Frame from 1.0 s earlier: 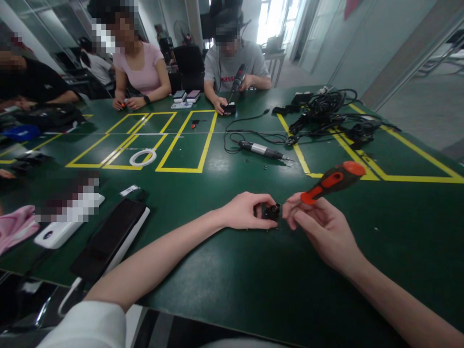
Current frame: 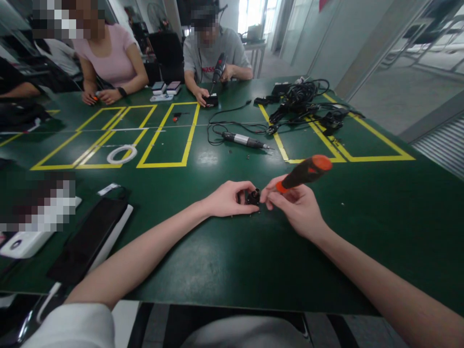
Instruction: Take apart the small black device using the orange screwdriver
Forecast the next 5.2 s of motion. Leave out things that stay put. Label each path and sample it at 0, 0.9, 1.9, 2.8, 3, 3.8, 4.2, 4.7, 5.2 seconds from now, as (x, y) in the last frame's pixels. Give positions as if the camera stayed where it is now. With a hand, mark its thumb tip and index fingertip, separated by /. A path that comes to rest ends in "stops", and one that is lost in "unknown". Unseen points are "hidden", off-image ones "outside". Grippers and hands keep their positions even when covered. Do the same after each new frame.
orange and black screwdriver: (293, 180) (291, 173) (296, 179) (286, 173) (289, 181) (303, 184) (268, 174) (321, 170) (290, 183)
right hand: (267, 195)/(267, 195) (263, 193)/(267, 190) (263, 195)/(270, 196) (265, 195)/(266, 191) (263, 195)/(267, 199) (264, 195)/(269, 199) (265, 194)/(258, 201) (286, 184)/(275, 194) (270, 195)/(261, 200)

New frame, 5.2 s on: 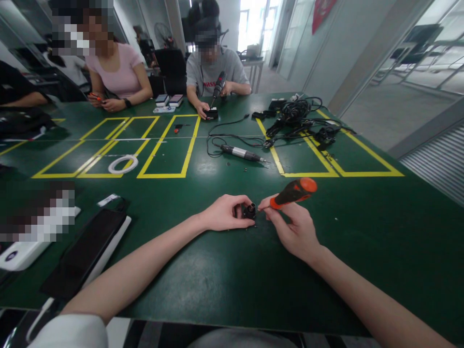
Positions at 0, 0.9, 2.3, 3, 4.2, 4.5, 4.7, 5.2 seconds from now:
orange and black screwdriver: (285, 197) (271, 195) (294, 194) (270, 191) (276, 183) (284, 195) (276, 189) (281, 187)
right hand: (266, 208)/(258, 213) (256, 206)/(255, 215) (270, 206)/(263, 214) (254, 204)/(263, 217) (261, 203)/(257, 203) (259, 208)/(262, 214) (263, 206)/(258, 210) (265, 203)/(261, 197)

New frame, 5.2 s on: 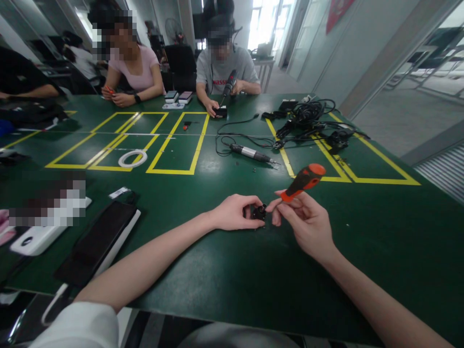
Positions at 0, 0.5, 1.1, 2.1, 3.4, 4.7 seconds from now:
orange and black screwdriver: (294, 189) (298, 189) (305, 195) (302, 195) (304, 197) (299, 186)
right hand: (277, 204)/(272, 197) (280, 203)/(274, 209) (276, 205)/(277, 205) (277, 206)/(278, 207) (276, 208)/(279, 209) (278, 203)/(276, 196)

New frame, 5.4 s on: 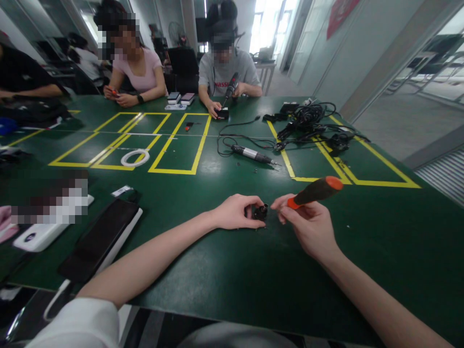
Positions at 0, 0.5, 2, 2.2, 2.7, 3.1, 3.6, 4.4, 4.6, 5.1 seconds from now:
orange and black screwdriver: (304, 196) (299, 195) (298, 189) (299, 188) (302, 194) (305, 192) (302, 193) (311, 190) (301, 191) (303, 193)
right hand: (276, 207)/(279, 209) (278, 205)/(277, 207) (275, 204)/(284, 202) (279, 202)/(278, 203) (279, 205)/(278, 209) (280, 204)/(283, 208) (280, 205)/(278, 208) (284, 203)/(282, 203) (282, 203)/(276, 208) (286, 206)/(276, 207)

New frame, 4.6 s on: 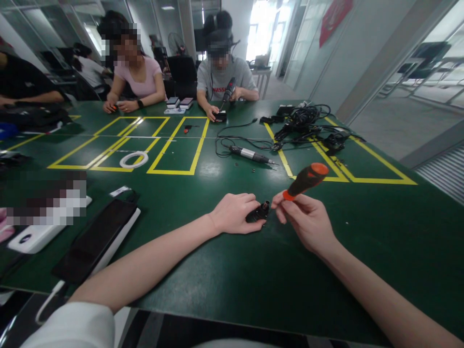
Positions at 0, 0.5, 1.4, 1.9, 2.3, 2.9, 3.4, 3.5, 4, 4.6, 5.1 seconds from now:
orange and black screwdriver: (298, 187) (300, 189) (304, 190) (300, 188) (306, 184) (317, 191) (302, 220) (315, 206) (296, 181) (317, 186) (307, 186)
small black device: (259, 213) (260, 213) (260, 213) (260, 213) (259, 212) (256, 204) (256, 205) (256, 203) (256, 202) (260, 205) (262, 205)
left hand: (264, 223)/(254, 213) (265, 225)/(255, 213) (265, 224)/(255, 214) (265, 224)/(255, 214) (265, 222)/(255, 215) (260, 215)/(248, 212) (259, 216)/(246, 214) (259, 214)/(246, 212) (259, 215)/(253, 200) (254, 215)/(259, 204) (263, 215)/(263, 203)
right hand: (280, 199)/(274, 205) (283, 202)/(274, 204) (279, 202)/(277, 208) (280, 201)/(276, 205) (284, 199)/(277, 203) (285, 199)/(276, 206) (276, 210)/(273, 219) (283, 201)/(277, 210) (281, 194)/(279, 205) (287, 194)/(277, 203) (277, 196)/(269, 203)

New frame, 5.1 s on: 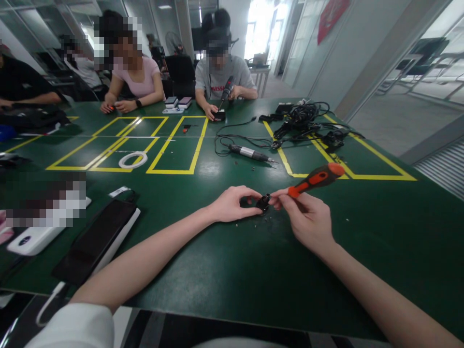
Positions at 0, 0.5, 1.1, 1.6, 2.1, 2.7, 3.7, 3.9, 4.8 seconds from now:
orange and black screwdriver: (306, 184) (306, 189) (301, 184) (290, 189) (295, 185) (283, 177) (286, 180) (282, 184) (291, 183)
left hand: (262, 213)/(263, 201) (262, 214)/(263, 201) (261, 214)/(262, 201) (261, 214)/(262, 201) (261, 214)/(262, 201) (260, 213)/(260, 202) (259, 215)/(255, 204) stops

